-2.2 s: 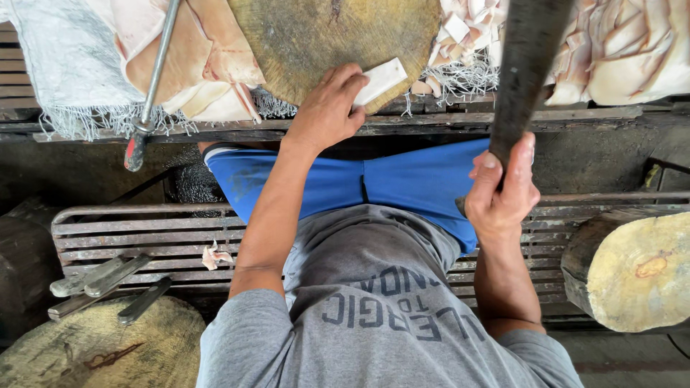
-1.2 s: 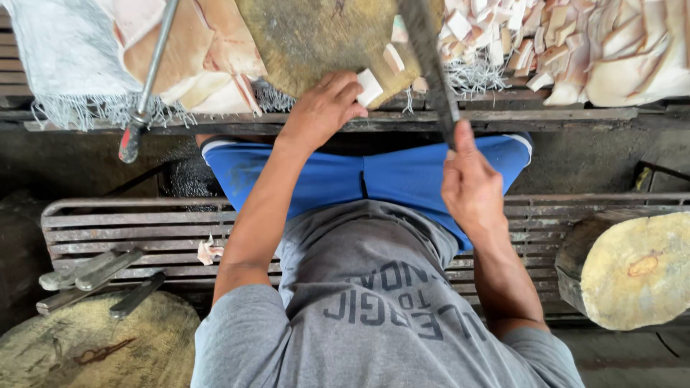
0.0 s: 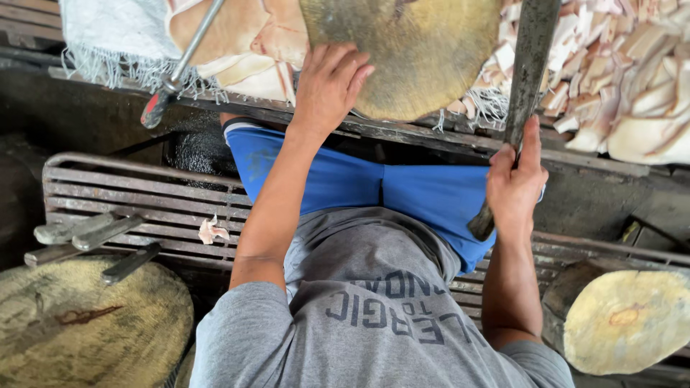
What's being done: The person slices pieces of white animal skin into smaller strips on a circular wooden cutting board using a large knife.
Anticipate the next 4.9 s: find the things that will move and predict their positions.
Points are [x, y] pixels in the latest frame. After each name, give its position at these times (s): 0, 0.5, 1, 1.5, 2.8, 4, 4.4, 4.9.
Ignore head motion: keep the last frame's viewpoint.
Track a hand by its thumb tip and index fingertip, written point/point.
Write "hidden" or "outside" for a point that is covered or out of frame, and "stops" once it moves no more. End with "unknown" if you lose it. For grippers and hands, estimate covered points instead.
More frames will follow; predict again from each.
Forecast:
large knife: [525, 86] [343, 42] [317, 19] [470, 34] [453, 75] [438, 76] [453, 99] [519, 120]
white skin sheet with brown stain: hidden outside outside outside [428, 53] [425, 65] [418, 67] [427, 72]
left hand: [370, 70]/[363, 57] [192, 6]/outside outside [383, 33]/outside [380, 70]/[368, 50] [411, 133]/[410, 74] [403, 103]/[402, 93] [407, 106]/[400, 100]
right hand: [507, 152]/[530, 116] [361, 105]/[367, 63] [339, 89]/[342, 42] [443, 119]/[475, 79] [453, 162]/[472, 128] [450, 170]/[465, 133] [464, 174]/[478, 138] [489, 187]/[503, 168]

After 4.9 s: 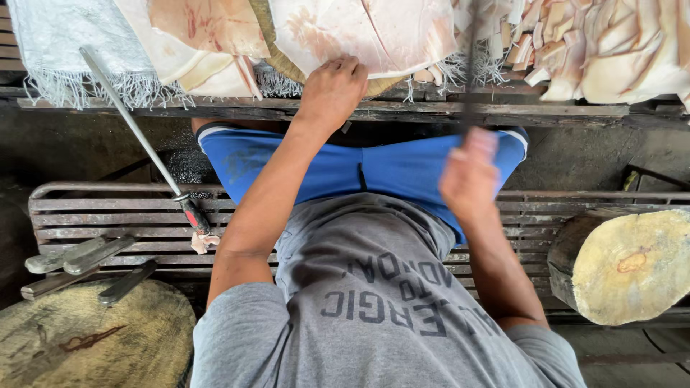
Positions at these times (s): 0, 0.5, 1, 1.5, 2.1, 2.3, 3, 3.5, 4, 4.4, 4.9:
large knife: [472, 70] [444, 69] [385, 41] [426, 55] [482, 51] [475, 52] [333, 70] [444, 3] [378, 33] [412, 27] [383, 46]
white skin sheet with brown stain: [361, 32] [321, 35] [313, 31] outside outside outside outside hidden hidden hidden hidden
pale pink skin piece: hidden [404, 19] [404, 19] [404, 19] [428, 10] [422, 10] outside [363, 37] [357, 36] [362, 40] [362, 58]
left hand: [362, 78]/[354, 73] [343, 79]/[337, 72] [334, 83]/[330, 76] outside [410, 17]/outside outside outside [347, 33]/[333, 20] [340, 38]/[328, 19] [345, 59]/[311, 27] [347, 75]/[333, 51]
right hand: [457, 148]/[461, 123] [454, 152]/[472, 117] [413, 139]/[420, 94] [431, 137]/[448, 100] [461, 137]/[487, 103] [458, 137]/[483, 102] [409, 149]/[399, 119] [458, 68]/[468, 27] [415, 131]/[420, 92] [435, 126]/[451, 87] [423, 134]/[426, 96]

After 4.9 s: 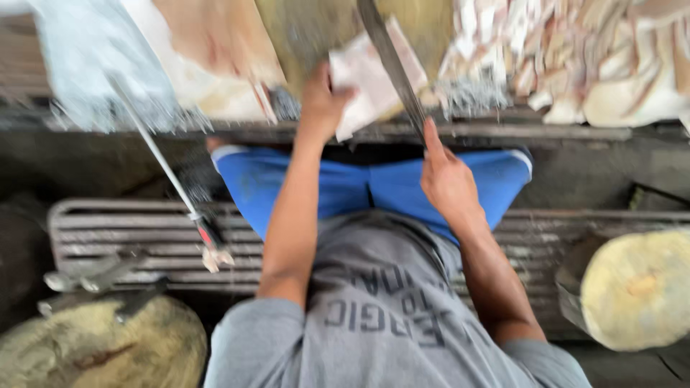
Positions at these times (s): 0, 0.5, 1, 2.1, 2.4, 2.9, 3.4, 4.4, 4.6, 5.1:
large knife: [391, 65] [380, 62] [553, 74] [450, 63] [357, 74] [376, 61] [483, 72] [462, 61] [467, 62] [448, 56]
pale pink skin piece: [372, 78] [357, 70] [361, 62] [364, 56] [371, 68] [383, 42] [376, 51] [422, 34] [416, 48] [383, 65]
left hand: [356, 90]/[343, 67] [357, 97]/[320, 57] [357, 99]/[324, 57] [355, 100]/[336, 80] [351, 96]/[337, 79] [367, 86]/[338, 45] [357, 87]/[336, 76] [366, 74]/[422, 11] [362, 78]/[438, 13] [353, 76]/[373, 41]
right hand: [429, 150]/[432, 114] [413, 156]/[418, 121] [484, 143]/[521, 128] [457, 147]/[480, 111] [406, 153]/[406, 113] [405, 127]/[407, 86] [460, 146]/[495, 119] [451, 135]/[477, 97] [452, 137]/[479, 104] [438, 136]/[460, 101]

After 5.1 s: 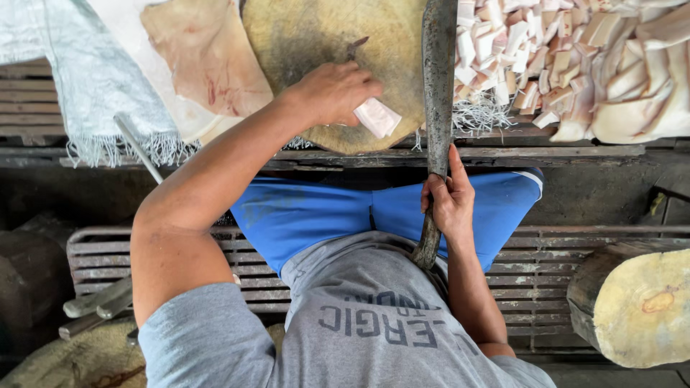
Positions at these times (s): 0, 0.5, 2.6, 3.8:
large knife: [439, 102] [402, 68] [462, 87] [425, 101]
white skin sheet with brown stain: hidden hidden [357, 9] [358, 104]
pale pink skin piece: [375, 116] [341, 62] [268, 70] [268, 70]
left hand: [350, 123]/[367, 90] [328, 77]/[325, 60] [339, 4]/outside [340, 110]/[330, 88]
right hand: [433, 177]/[454, 143] [403, 141]/[419, 100] [440, 161]/[469, 124] [446, 181]/[463, 153]

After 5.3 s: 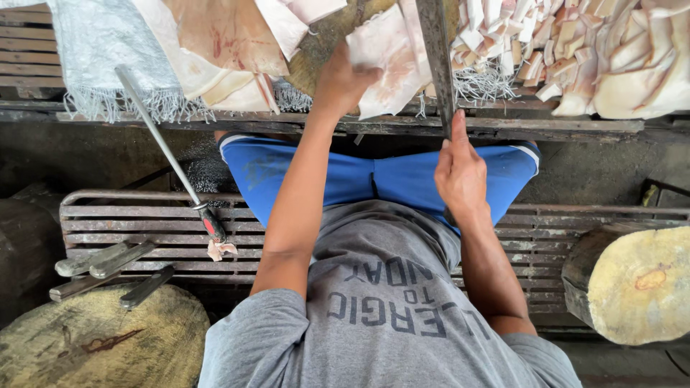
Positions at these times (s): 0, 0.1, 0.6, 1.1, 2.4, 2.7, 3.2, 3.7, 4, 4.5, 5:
large knife: [438, 59] [421, 58] [596, 86] [424, 61] [439, 63] [436, 69] [402, 57] [476, 62] [404, 60] [426, 70] [448, 70]
white skin sheet with brown stain: [388, 59] [384, 57] [379, 58] [356, 67] [359, 73] [368, 69] [386, 54] [398, 52] [389, 63] [372, 89] [372, 93]
wide pale skin strip: hidden hidden [414, 39] [414, 39] outside [315, 10] stops
long white skin strip: hidden hidden hidden hidden hidden hidden hidden hidden hidden [406, 38] [420, 54]
left hand: [376, 66]/[342, 39] [367, 71]/[343, 51] [365, 70]/[346, 53] [349, 70]/[339, 50] outside [359, 89]/[332, 59] [374, 77]/[357, 50] [366, 71]/[351, 50] [379, 55]/[359, 5] [357, 91]/[349, 75] [387, 49]/[421, 29]
right hand: [444, 145]/[457, 109] [435, 149]/[445, 113] [497, 148]/[550, 132] [443, 139]/[453, 98] [440, 145]/[457, 109] [440, 149]/[456, 111] [431, 147]/[435, 110] [466, 138]/[483, 124] [434, 145]/[442, 107] [440, 150]/[452, 115] [452, 151]/[468, 117]

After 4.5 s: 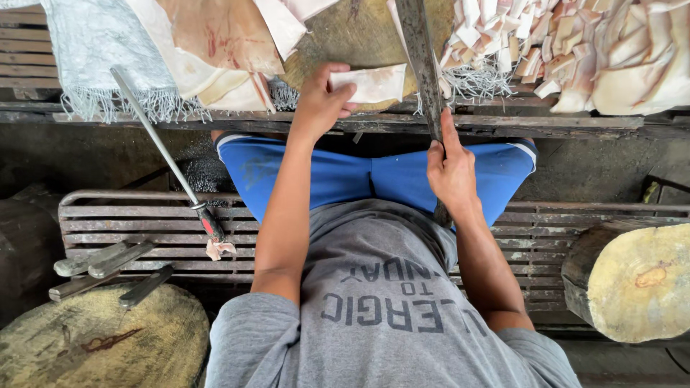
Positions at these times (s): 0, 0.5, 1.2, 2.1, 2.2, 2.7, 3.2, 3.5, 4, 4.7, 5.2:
large knife: [424, 65] [445, 65] [453, 64] [460, 56] [414, 56] [414, 56] [457, 68] [456, 62] [432, 68] [446, 77] [407, 70]
white skin sheet with brown stain: [369, 84] [368, 88] [368, 88] [395, 69] [392, 73] [390, 72] [390, 75] [388, 78] [386, 83] [382, 75] [382, 75]
long white skin strip: [403, 32] [417, 48] [339, 2] [303, 8] stops
left hand: [353, 86]/[346, 70] [384, 44]/[419, 23] [320, 20]/outside [365, 103]/[363, 69] [364, 100]/[364, 69] [366, 99]/[368, 69] [364, 99]/[366, 85] [363, 96]/[368, 85] [363, 93]/[370, 83] [354, 88]/[355, 86] [365, 99]/[371, 87]
right hand: [437, 146]/[450, 110] [450, 147]/[466, 113] [454, 146]/[470, 109] [463, 148]/[482, 114] [448, 154]/[450, 118] [446, 153]/[449, 113] [459, 156]/[474, 128] [469, 155]/[486, 122] [460, 163]/[469, 129] [465, 172]/[480, 142] [443, 171]/[448, 133]

